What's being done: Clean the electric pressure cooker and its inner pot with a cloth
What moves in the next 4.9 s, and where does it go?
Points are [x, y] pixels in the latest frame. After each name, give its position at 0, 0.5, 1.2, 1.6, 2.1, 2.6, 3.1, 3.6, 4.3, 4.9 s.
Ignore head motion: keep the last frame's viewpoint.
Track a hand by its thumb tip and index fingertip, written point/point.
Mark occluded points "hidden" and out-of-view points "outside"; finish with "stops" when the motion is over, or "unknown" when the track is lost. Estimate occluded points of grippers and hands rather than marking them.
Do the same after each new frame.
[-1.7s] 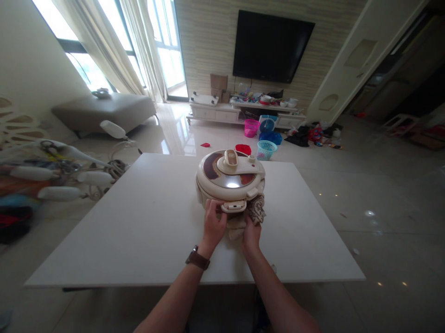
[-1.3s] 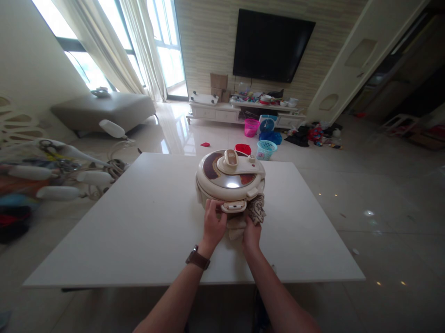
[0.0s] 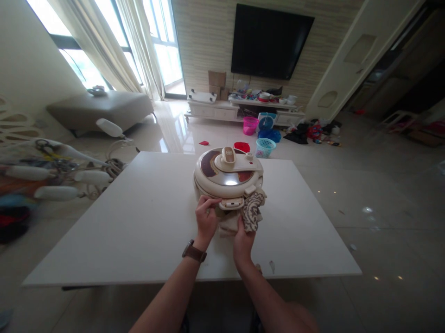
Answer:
brown and beige patterned cloth: [250, 212] [231, 223] [253, 206] [238, 220] [228, 225] [244, 211] [261, 197] [250, 189] [257, 182] [258, 189]
right hand: [241, 216]/[246, 209] [222, 224]/[222, 224] [244, 210]/[245, 208] [228, 224]/[227, 223] [223, 234]/[220, 228] unknown

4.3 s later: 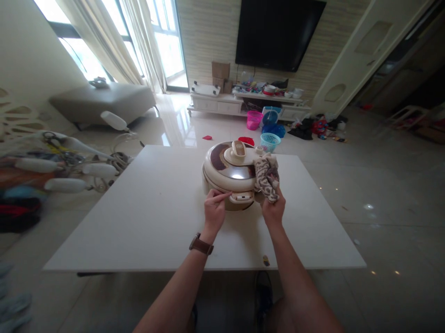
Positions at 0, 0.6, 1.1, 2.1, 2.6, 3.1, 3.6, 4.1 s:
brown and beige patterned cloth: [266, 176] [267, 183] [267, 183] [258, 180] [272, 178] [263, 163] [261, 170] [266, 192]
left hand: [224, 196]/[231, 191] [224, 196]/[231, 191] [223, 196]/[230, 191] [224, 196]/[230, 192] [223, 198]/[231, 191] [224, 204]/[232, 192] [233, 207]/[238, 209] [243, 204]/[244, 206]
right hand: [266, 191]/[268, 176] [263, 198]/[268, 185] [263, 199]/[268, 185] [252, 197]/[246, 188] [270, 190]/[274, 178] [259, 176]/[253, 158] [260, 189]/[251, 174] [257, 209]/[258, 198]

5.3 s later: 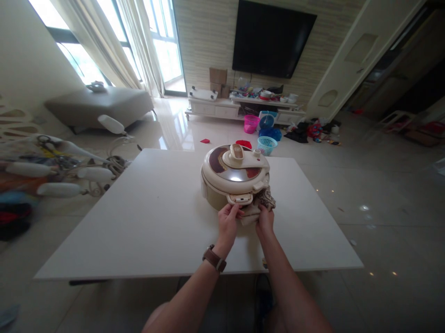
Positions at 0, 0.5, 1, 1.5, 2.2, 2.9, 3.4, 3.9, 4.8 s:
beige and brown electric pressure cooker: [234, 178] [228, 178] [219, 178] [219, 177] [218, 184] [217, 191] [220, 183] [228, 172] [230, 172]
brown and beige patterned cloth: [259, 205] [256, 205] [255, 203] [256, 203] [259, 203] [258, 204] [255, 206] [254, 206] [243, 223]
left hand: [240, 202]/[241, 209] [212, 203]/[213, 214] [191, 201]/[197, 206] [239, 194]/[244, 202] unknown
right hand: [258, 204]/[259, 201] [258, 204]/[258, 201] [256, 204]/[256, 200] [257, 204]/[258, 201] [260, 204]/[261, 200] [260, 205]/[260, 202] [257, 206]/[258, 202] [256, 205]/[256, 201] [250, 213]/[245, 207]

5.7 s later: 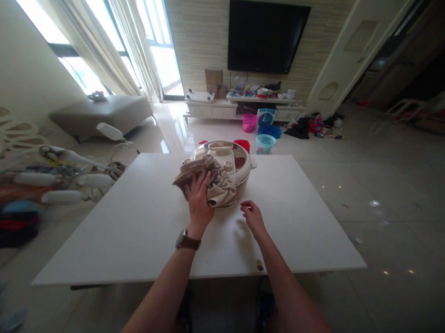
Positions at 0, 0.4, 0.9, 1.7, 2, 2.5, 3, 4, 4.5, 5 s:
brown and beige patterned cloth: [205, 179] [213, 169] [207, 173] [186, 196] [212, 207] [199, 200] [195, 199] [199, 202] [202, 207] [206, 212]
left hand: [217, 195]/[212, 175] [220, 171]/[224, 162] [219, 183]/[218, 169] [193, 197]/[187, 194] [218, 205]/[214, 201] [205, 198]/[201, 195] [202, 197]/[198, 193] [205, 200]/[203, 197] unknown
right hand: [242, 206]/[240, 206] [245, 207]/[243, 207] [256, 209]/[252, 208] [243, 199]/[238, 191] [248, 198]/[240, 191] [246, 199]/[236, 192] [243, 204]/[232, 196] stops

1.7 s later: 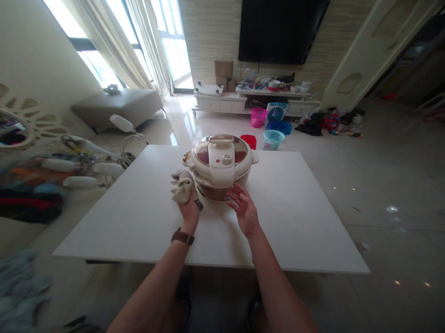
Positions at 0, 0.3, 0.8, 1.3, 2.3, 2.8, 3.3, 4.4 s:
brown and beige patterned cloth: [186, 188] [210, 200] [199, 192] [194, 191] [198, 194] [201, 199] [204, 204] [193, 191]
left hand: [192, 189]/[187, 186] [217, 198]/[213, 194] [204, 191]/[201, 187] [201, 189]/[197, 185] [204, 192]/[203, 190] unknown

